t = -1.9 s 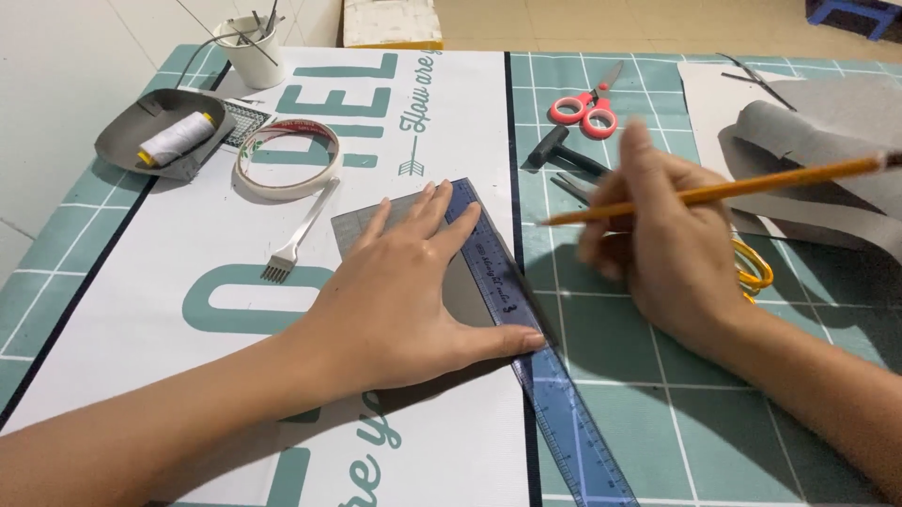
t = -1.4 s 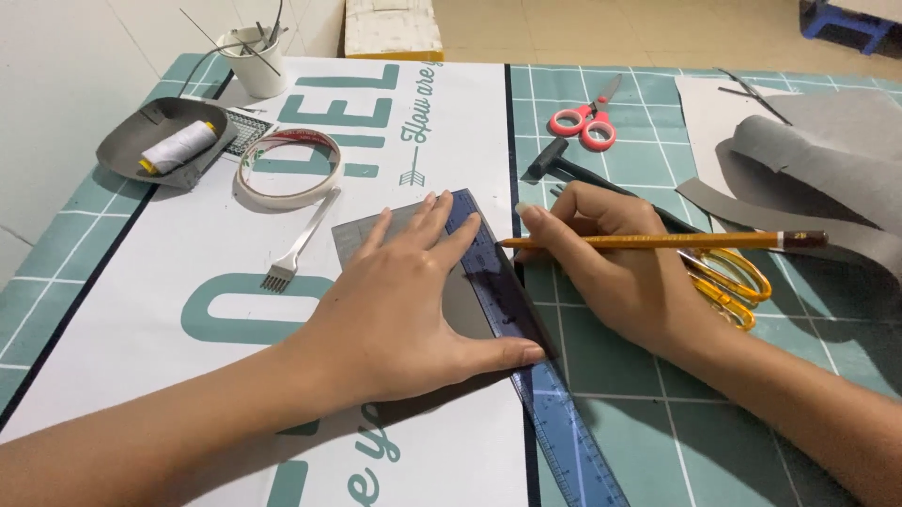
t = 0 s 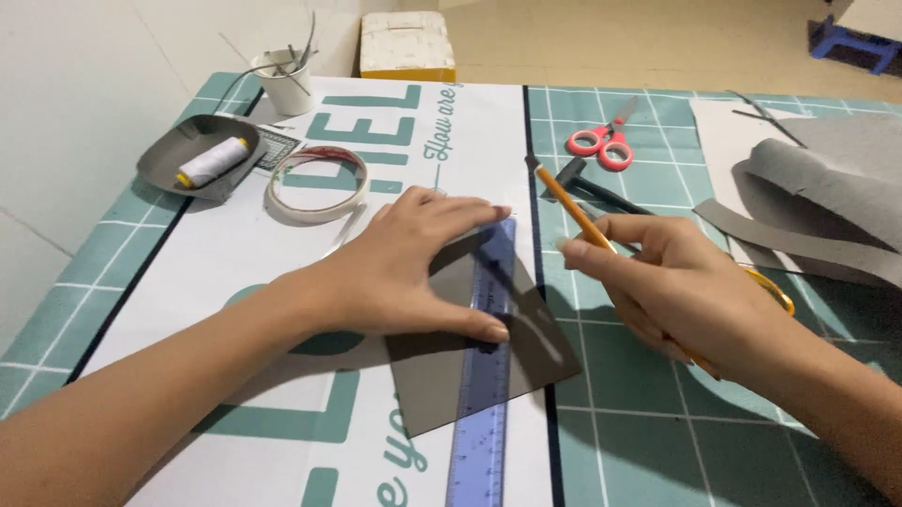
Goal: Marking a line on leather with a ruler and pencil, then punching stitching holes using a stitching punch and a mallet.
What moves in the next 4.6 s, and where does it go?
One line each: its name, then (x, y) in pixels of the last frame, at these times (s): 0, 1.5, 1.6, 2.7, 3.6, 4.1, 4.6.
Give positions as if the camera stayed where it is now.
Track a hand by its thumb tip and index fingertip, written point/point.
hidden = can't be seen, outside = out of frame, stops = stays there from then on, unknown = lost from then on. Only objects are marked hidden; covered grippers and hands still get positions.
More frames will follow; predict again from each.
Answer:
orange pencil: (609, 251) (698, 184) (707, 159) (675, 190) stops
blue transparent ruler: (485, 369) (713, 172) (697, 161) (694, 185) (688, 199) stops
metal pronged stitching punch: (326, 258) (326, 258) (326, 258) (326, 258) (328, 241) (385, 225) (431, 248)
small black mallet: (617, 201) (617, 201) (617, 201) (617, 201) (617, 201) (617, 201) (634, 213)
left hand: (501, 338)/(510, 211) (487, 327)/(463, 266) (484, 353)/(460, 277) (370, 201)/(368, 191) (319, 254)/(344, 199) (390, 208)/(384, 236) (461, 220)/(429, 241)
right hand: (561, 243)/(565, 277) (659, 197)/(712, 181) (662, 181)/(717, 190) (674, 198)/(698, 188) (602, 233)/(617, 172) (677, 160)/(671, 173) (636, 219)/(672, 237)

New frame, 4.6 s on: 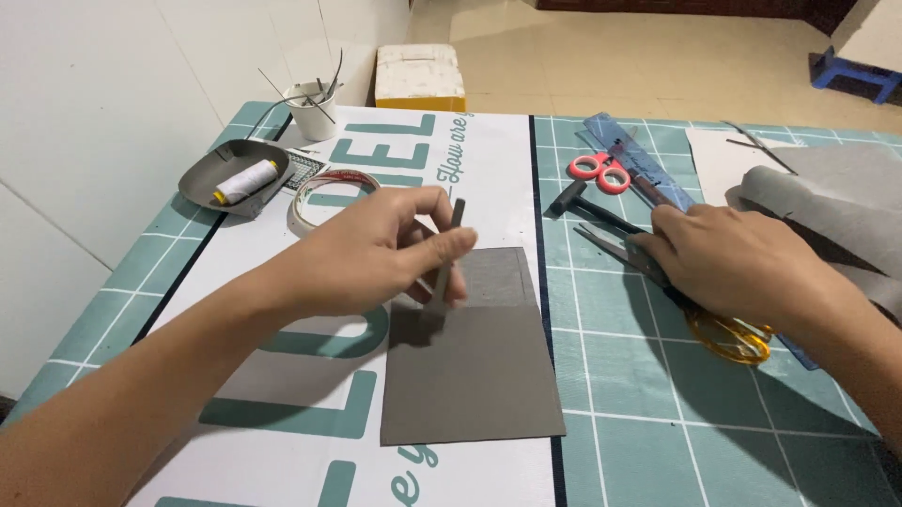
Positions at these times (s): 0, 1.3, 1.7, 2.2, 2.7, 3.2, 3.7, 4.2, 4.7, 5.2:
gray rectangular leather piece: (471, 341) (461, 315) (460, 308) (454, 304) (451, 303) (479, 304) stops
metal pronged stitching punch: (447, 262) (421, 272) (436, 279) (445, 294) (443, 297) (441, 294) (441, 297) (451, 309) stops
small black mallet: (627, 230) (579, 233) (546, 256) (535, 263) stops
left hand: (475, 236)/(446, 254) (493, 267)/(500, 290) (449, 235)/(447, 258) (459, 276)/(457, 263) (458, 278)/(458, 267) (460, 291)/(452, 268) (457, 329)/(451, 290) (460, 344)/(461, 302) stops
right hand: (635, 238)/(670, 255) (585, 260)/(615, 262) (583, 288)/(509, 249) (523, 338)/(510, 275) (527, 335)/(514, 273) stops

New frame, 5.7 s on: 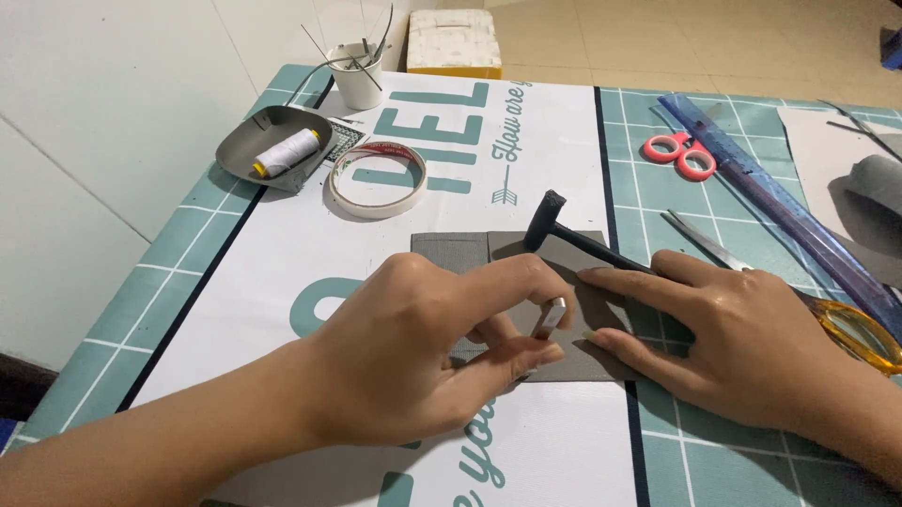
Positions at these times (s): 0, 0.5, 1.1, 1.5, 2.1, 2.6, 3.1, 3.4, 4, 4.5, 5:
small black mallet: (620, 262) (633, 268) (708, 266) (800, 223) (717, 285) (741, 263) (787, 219) (709, 282) (757, 212) (744, 235) (724, 241)
left hand: (551, 365)/(550, 319) (548, 353)/(545, 321) (540, 361)/(544, 343) (552, 358)/(545, 346) (545, 358)/(533, 344) (546, 362)/(528, 347) (550, 360)/(521, 345) (545, 361)/(522, 359) (547, 353)/(514, 343) (548, 366)/(509, 353) (545, 364)/(505, 357)
right hand: (601, 343)/(584, 269) (661, 294)/(679, 307) (749, 295)/(748, 307) (807, 286)/(769, 322) (759, 310)/(718, 292) (814, 291)/(749, 287) (826, 298)/(750, 275) (761, 316)/(724, 308) (818, 250)/(782, 245) (829, 264)/(783, 265) (796, 278)/(757, 260)

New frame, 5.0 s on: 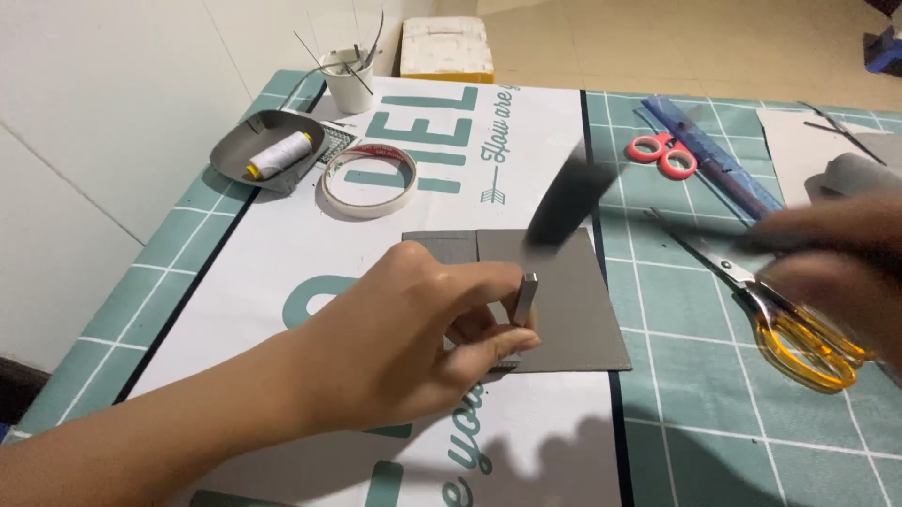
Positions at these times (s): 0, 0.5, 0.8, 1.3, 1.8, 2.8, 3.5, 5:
metal pronged stitching punch: (521, 311) (519, 311) (522, 313) (516, 312) (523, 307) (534, 299) (536, 304) (550, 308)
small black mallet: (705, 234) (725, 203) (729, 217) (618, 232) (570, 299) (575, 301) (574, 300) (747, 201)
left hand: (531, 347)/(493, 340) (527, 345)/(484, 342) (529, 344)/(496, 336) (527, 345)/(483, 339) (534, 339)/(512, 335) (546, 322)/(535, 322) (553, 329)/(536, 328) (565, 340)/(528, 336)
right hand: (772, 267)/(736, 251) (785, 243)/(741, 232) (789, 255)/(740, 246) (635, 275)/(649, 273) (583, 322)/(608, 309) (585, 322)/(603, 306) (584, 322)/(599, 305) (842, 253)/(786, 272)

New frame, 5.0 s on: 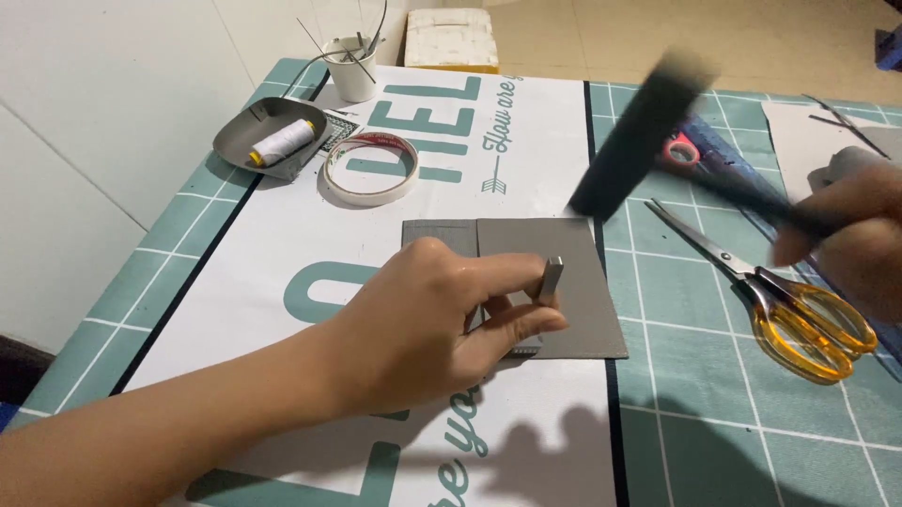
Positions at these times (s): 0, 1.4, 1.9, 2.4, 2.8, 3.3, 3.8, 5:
metal pronged stitching punch: (545, 294) (546, 301) (539, 301) (538, 298) (542, 300) (545, 302) (546, 304) (459, 272)
small black mallet: (747, 194) (705, 218) (670, 223) (726, 214) (708, 237) (697, 248) (684, 230) (574, 266)
left hand: (559, 326)/(523, 322) (559, 328)/(529, 331) (551, 333)/(522, 329) (546, 324)/(522, 329) (553, 329)/(516, 326) (552, 333)/(518, 331) (549, 336)/(534, 306) (493, 220)/(486, 272)
right hand: (841, 247)/(784, 265) (817, 246)/(753, 239) (771, 244)/(711, 254) (825, 223)/(757, 239) (762, 257)/(734, 254) (754, 272)/(732, 261) (752, 250)/(725, 251) (593, 283)/(598, 271)

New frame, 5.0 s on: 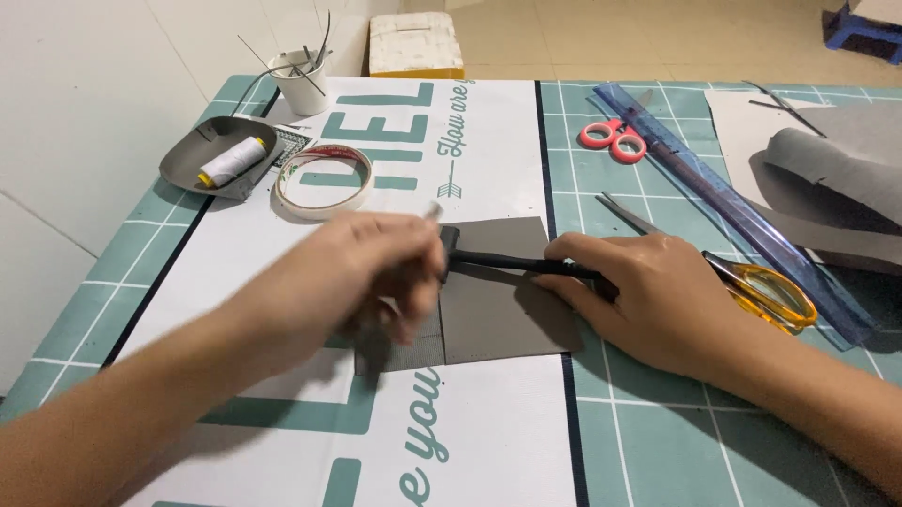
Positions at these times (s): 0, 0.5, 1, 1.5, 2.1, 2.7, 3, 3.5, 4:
metal pronged stitching punch: (409, 282) (482, 279) (489, 301) (496, 308) (515, 302) (516, 297) (518, 301) (518, 295) (521, 304)
small black mallet: (528, 265) (534, 266) (530, 265) (531, 266) (536, 266) (693, 113) (691, 173) (706, 166) (746, 130)
left hand: (439, 227)/(435, 280) (479, 260)/(510, 266) (493, 283)/(513, 293) (503, 297)/(520, 303) (528, 320)/(538, 305) (517, 319)/(533, 307) (535, 318)/(525, 327) (533, 313)/(529, 316) (535, 322)/(531, 327)
right hand: (548, 280)/(553, 268) (546, 282)/(553, 269) (546, 284)/(551, 268) (546, 283)/(554, 269) (553, 279)/(553, 267) (768, 146)/(726, 146) (731, 191)/(717, 198) (782, 182)/(729, 181) (797, 148)/(748, 163)

